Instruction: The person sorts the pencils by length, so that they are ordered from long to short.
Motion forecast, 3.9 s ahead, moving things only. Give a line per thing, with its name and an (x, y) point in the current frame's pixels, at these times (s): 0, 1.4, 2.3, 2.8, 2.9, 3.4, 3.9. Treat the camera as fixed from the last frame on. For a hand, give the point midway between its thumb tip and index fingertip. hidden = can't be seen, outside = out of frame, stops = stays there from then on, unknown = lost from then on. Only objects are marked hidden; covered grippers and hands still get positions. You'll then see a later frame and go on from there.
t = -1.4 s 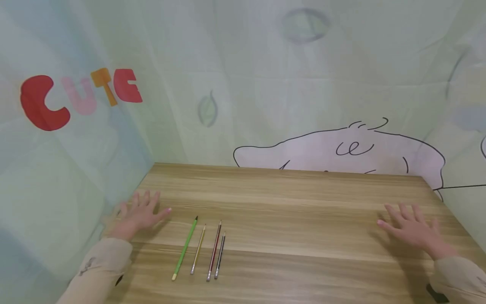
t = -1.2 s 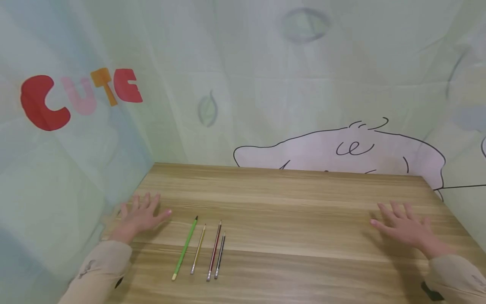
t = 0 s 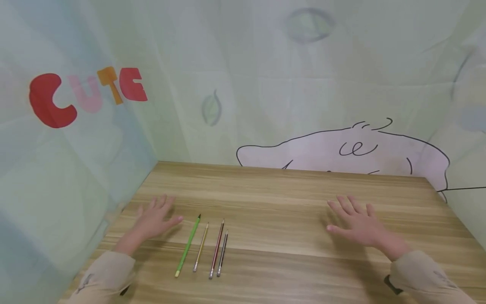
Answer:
left hand: (171, 205) (181, 220) (185, 226) stops
right hand: (317, 212) (262, 217) (233, 217) (219, 223) (216, 224) (212, 223) (208, 229)

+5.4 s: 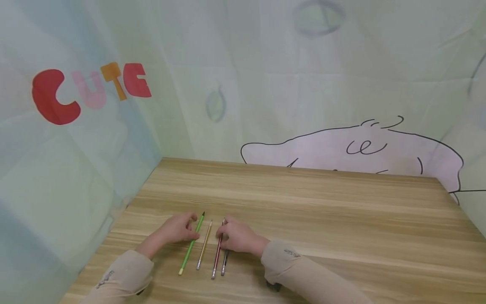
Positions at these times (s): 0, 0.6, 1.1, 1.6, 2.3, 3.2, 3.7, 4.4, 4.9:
short black pencil: (226, 254) (227, 255) (229, 256) (231, 256) (231, 256) (235, 258) (236, 258) (238, 258) (245, 259)

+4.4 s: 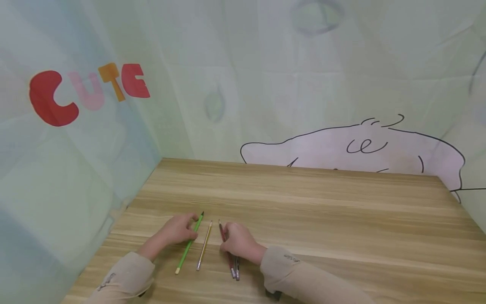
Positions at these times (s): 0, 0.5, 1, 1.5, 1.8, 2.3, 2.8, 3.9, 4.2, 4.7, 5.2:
green pencil: (190, 242) (190, 243) (203, 230) (229, 217) (244, 217) (262, 229) (274, 238) (292, 222) (293, 220) (291, 222) (290, 224)
red striped pencil: (226, 248) (226, 244) (232, 230) (247, 221) (259, 219) (276, 229) (285, 240) (302, 221) (303, 217) stops
left hand: (191, 226) (190, 226) (202, 213) (224, 200) (236, 200) (254, 210) (265, 218) (283, 205) (284, 205) (284, 209) (281, 210)
right hand: (214, 241) (213, 235) (220, 221) (236, 210) (248, 209) (264, 218) (272, 228) (290, 211) (291, 208) stops

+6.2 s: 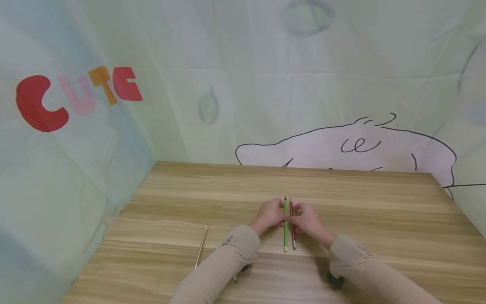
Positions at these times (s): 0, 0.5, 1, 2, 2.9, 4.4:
left hand: (277, 210) (277, 210) (277, 210) (276, 212) (239, 202) (200, 225)
right hand: (280, 214) (279, 215) (280, 216) (282, 219) (274, 227) (226, 247)

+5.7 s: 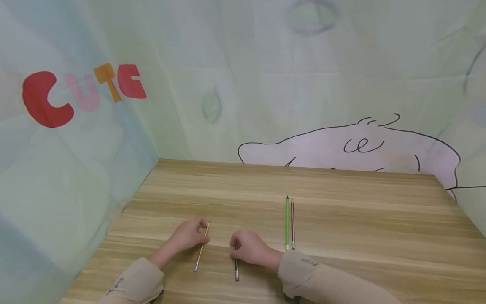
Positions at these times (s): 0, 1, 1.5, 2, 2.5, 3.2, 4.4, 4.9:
yellow pencil: (202, 247) (201, 247) (201, 246) (210, 237) (228, 227) (256, 225) (274, 235) (284, 234)
short black pencil: (236, 258) (239, 257) (242, 256) (247, 244) (255, 230) (266, 225) (280, 235) (290, 235)
left hand: (201, 232) (200, 232) (199, 232) (205, 222) (222, 213) (247, 212) (265, 221) (276, 219)
right hand: (223, 250) (223, 251) (224, 250) (231, 237) (241, 221) (255, 214) (269, 225) (278, 225)

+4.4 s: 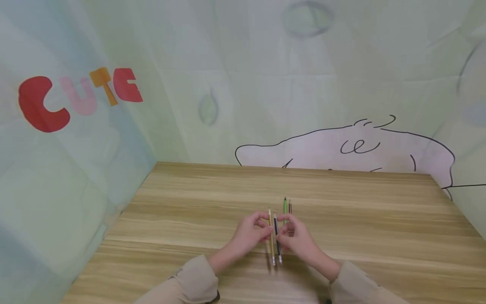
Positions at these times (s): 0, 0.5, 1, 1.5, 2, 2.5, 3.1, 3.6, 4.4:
yellow pencil: (272, 237) (282, 236) (292, 230) (298, 225) (304, 226) (305, 227) (305, 229) (301, 231) (298, 231)
short black pencil: (277, 238) (288, 238) (300, 234) (310, 227) (314, 227) (317, 226) (319, 226) (320, 226) (311, 226)
left hand: (263, 223) (274, 221) (284, 217) (290, 213) (295, 215) (296, 216) (297, 215) (294, 215) (289, 218)
right hand: (267, 226) (277, 227) (290, 224) (299, 219) (304, 216) (307, 215) (309, 217) (309, 216) (301, 215)

